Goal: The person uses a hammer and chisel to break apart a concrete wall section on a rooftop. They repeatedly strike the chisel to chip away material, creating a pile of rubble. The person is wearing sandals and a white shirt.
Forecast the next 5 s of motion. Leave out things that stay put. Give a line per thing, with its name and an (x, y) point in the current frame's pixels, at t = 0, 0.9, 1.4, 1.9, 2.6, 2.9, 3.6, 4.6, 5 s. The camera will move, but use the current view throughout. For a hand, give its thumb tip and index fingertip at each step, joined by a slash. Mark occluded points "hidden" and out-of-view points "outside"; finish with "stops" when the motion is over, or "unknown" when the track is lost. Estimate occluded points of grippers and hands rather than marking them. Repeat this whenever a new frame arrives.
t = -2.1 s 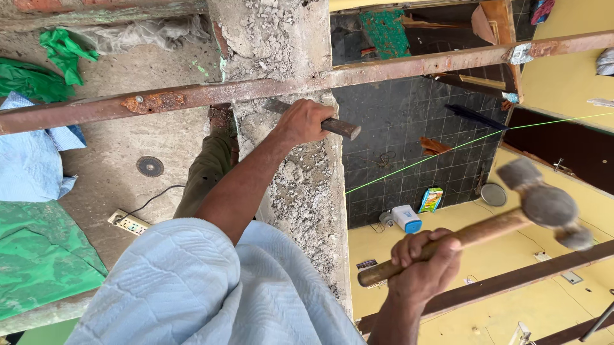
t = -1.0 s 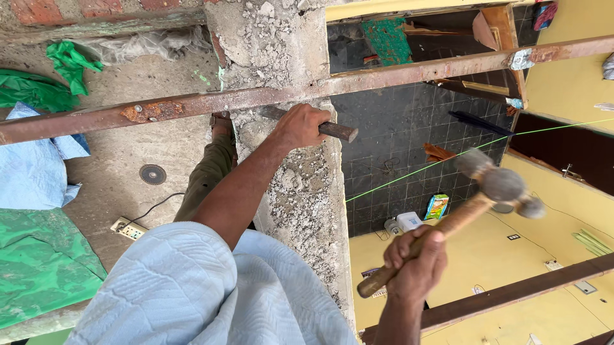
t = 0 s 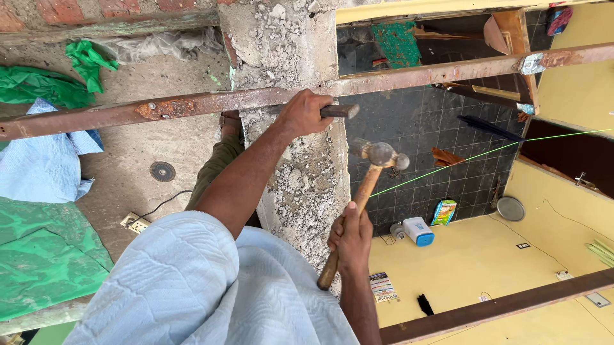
ball-peen hammer with wooden handle: (360, 201) (556, 284) (574, 288) (582, 265) (519, 248) (478, 201) (592, 274) (588, 255) (410, 192)
right hand: (360, 206)/(350, 218) (547, 286)/(500, 253) (569, 301)/(514, 259) (566, 268)/(520, 246) (505, 233)/(465, 216) (464, 229)/(442, 231) (600, 277)/(540, 238) (572, 261)/(531, 241) (416, 210)/(399, 219)

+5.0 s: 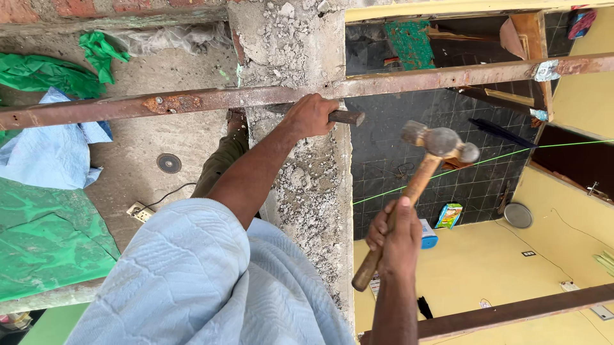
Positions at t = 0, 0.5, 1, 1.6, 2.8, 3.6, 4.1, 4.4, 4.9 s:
ball-peen hammer with wooden handle: (411, 196) (382, 185) (368, 185) (379, 186) (514, 218) (474, 217) (367, 227) (336, 232) (304, 246)
steel chisel: (318, 114) (318, 114) (315, 115) (315, 115) (310, 118) (310, 117) (283, 150) (172, 156) (111, 209)
left hand: (334, 117)/(332, 113) (333, 122)/(332, 118) (332, 118)/(330, 114) (334, 124)/(331, 118) (330, 123)/(329, 120) (331, 124)/(329, 121) (305, 149)/(297, 150) (205, 158)/(194, 155) (130, 207)/(117, 207)
right hand: (415, 215)/(398, 223) (387, 195)/(370, 207) (377, 187)/(362, 200) (380, 199)/(368, 210) (485, 251)/(465, 249) (445, 209)/(422, 204) (366, 220)/(357, 235) (331, 237)/(326, 251) (299, 259)/(307, 257)

